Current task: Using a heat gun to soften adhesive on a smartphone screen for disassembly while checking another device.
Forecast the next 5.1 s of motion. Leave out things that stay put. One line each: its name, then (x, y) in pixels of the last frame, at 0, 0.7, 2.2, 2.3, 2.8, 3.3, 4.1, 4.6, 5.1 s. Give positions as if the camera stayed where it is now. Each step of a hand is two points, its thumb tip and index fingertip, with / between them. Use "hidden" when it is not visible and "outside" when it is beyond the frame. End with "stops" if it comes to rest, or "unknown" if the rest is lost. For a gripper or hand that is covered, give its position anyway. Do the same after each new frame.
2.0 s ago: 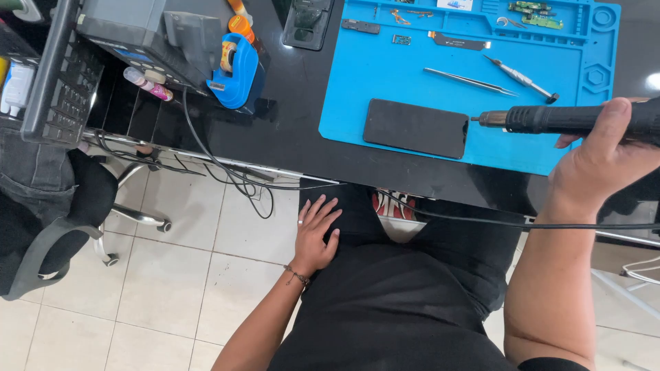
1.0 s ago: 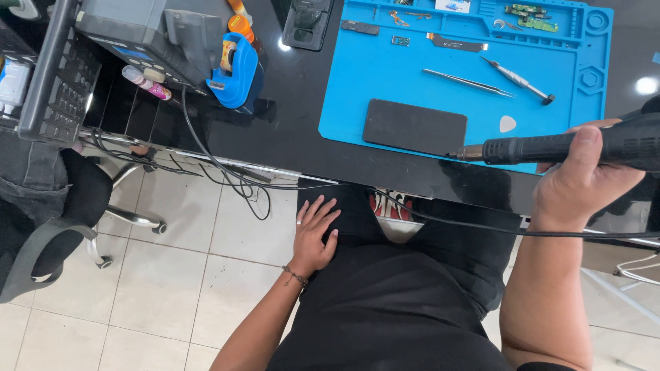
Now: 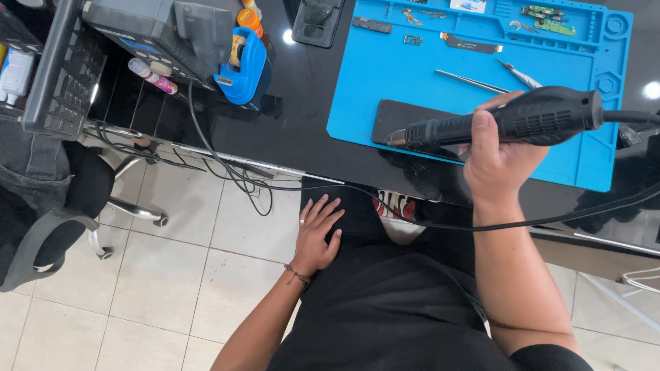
black heat gun: (490, 127) (613, 162) (371, 161) (370, 160) (368, 162) (368, 160) (362, 161) (364, 161) (370, 161)
left hand: (339, 229)/(345, 211) (342, 226)/(346, 210) (373, 179)/(383, 161) (371, 177)/(381, 159) (371, 177)/(378, 160) (369, 177)/(379, 162) (365, 177)/(374, 160) (368, 178)/(375, 161) (373, 178)/(380, 162)
right hand: (481, 110)/(489, 109) (638, 145)/(633, 150) outside outside outside outside outside outside outside

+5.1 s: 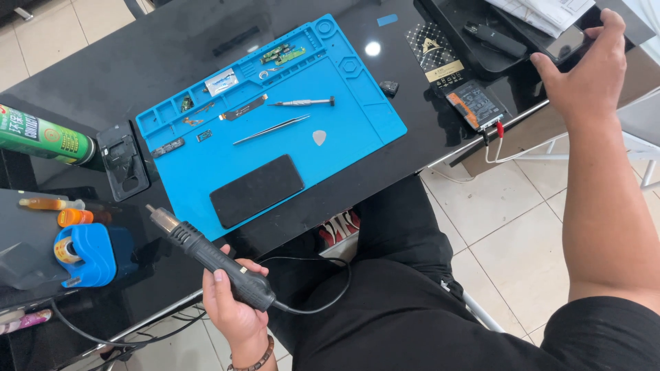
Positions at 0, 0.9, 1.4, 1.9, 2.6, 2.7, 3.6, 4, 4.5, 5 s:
black heat gun: (212, 259) (209, 260) (208, 259) (199, 254) (168, 234) stops
smartphone in black case: (573, 41) (569, 42) (523, 42) (455, 69) (348, 111) (364, 101) (491, 93) (473, 92) (448, 86) (445, 88)
left hand: (220, 271)/(228, 248) (217, 272)/(224, 248) (216, 271)/(224, 248) (209, 267)/(214, 244) (174, 256)/(187, 233) stops
right hand: (537, 58)/(601, 18) (550, 47)/(576, 35) (537, 62)/(561, 37) unknown

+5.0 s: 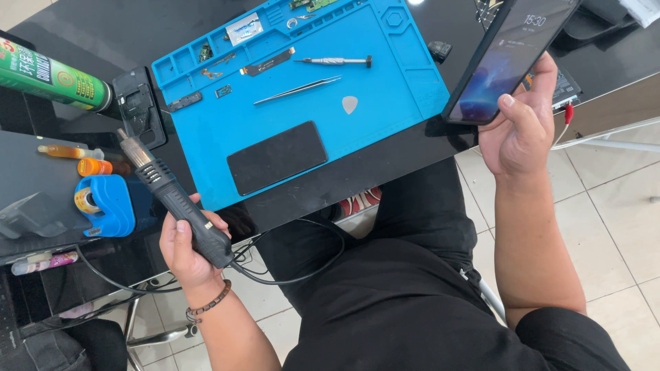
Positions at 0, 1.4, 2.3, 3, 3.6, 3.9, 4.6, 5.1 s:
smartphone in black case: (508, 58) (506, 60) (507, 62) (507, 64) (507, 68) (503, 59) (497, 57) (494, 57)
right hand: (501, 99)/(526, 51) (494, 107)/(521, 55) (506, 88)/(518, 56) (490, 103)/(515, 59) (499, 92)/(517, 61) (507, 93)/(511, 58) (483, 108)/(507, 55) (473, 119)/(509, 52)

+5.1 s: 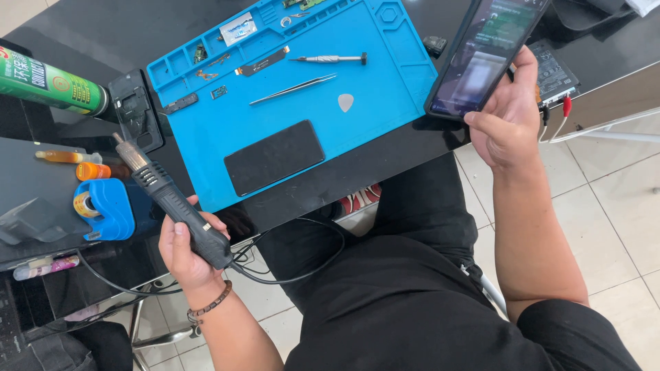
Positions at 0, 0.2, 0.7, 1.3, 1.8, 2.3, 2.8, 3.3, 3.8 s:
smartphone in black case: (488, 52) (488, 52) (486, 54) (483, 63) (486, 66) (486, 71) (482, 65) (479, 68) (478, 69)
right hand: (468, 114)/(503, 46) (465, 116)/(506, 45) (472, 100)/(502, 47) (478, 89)/(496, 52) (496, 74)/(500, 52) (499, 68)/(497, 48) (521, 68)/(499, 55) (498, 82)/(496, 54) (491, 86)/(496, 53)

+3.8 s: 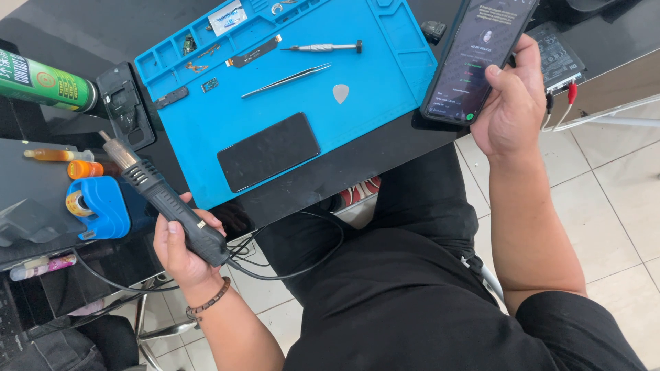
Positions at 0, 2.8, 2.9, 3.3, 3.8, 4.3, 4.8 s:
black heat gun: (165, 200) outside (4, 228) (25, 237) stops
smartphone in black case: (480, 55) hidden (460, 72) (480, 57) (516, 132) (496, 154) (426, 41)
left hand: (174, 223)/(190, 196) (20, 250)/outside (33, 252)/(9, 260) (40, 322)/(16, 325) (353, 250)/(349, 219) (455, 205)/(450, 118) (395, 104)/(382, 21)

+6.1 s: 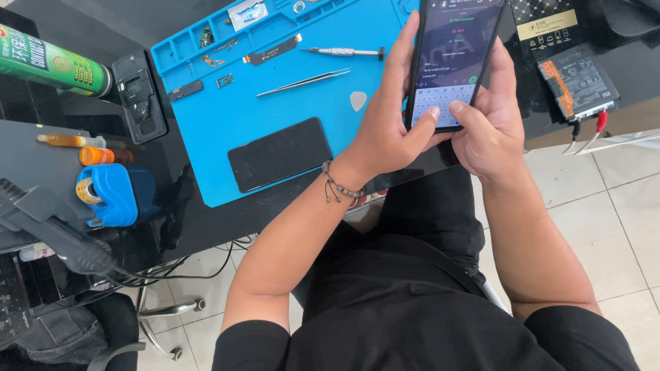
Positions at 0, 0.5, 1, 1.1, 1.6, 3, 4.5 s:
left hand: (435, 101)/(416, 21) (429, 97)/(414, 22) (423, 110)/(419, 26) (424, 112)/(421, 28) (422, 106)/(418, 27) (425, 117)/(421, 30) (417, 113)/(409, 24)
right hand: (455, 102)/(487, 35) (450, 117)/(486, 37) (449, 110)/(487, 34) (450, 105)/(491, 36) (460, 115)/(488, 37) (458, 116)/(490, 36) (448, 117)/(454, 53)

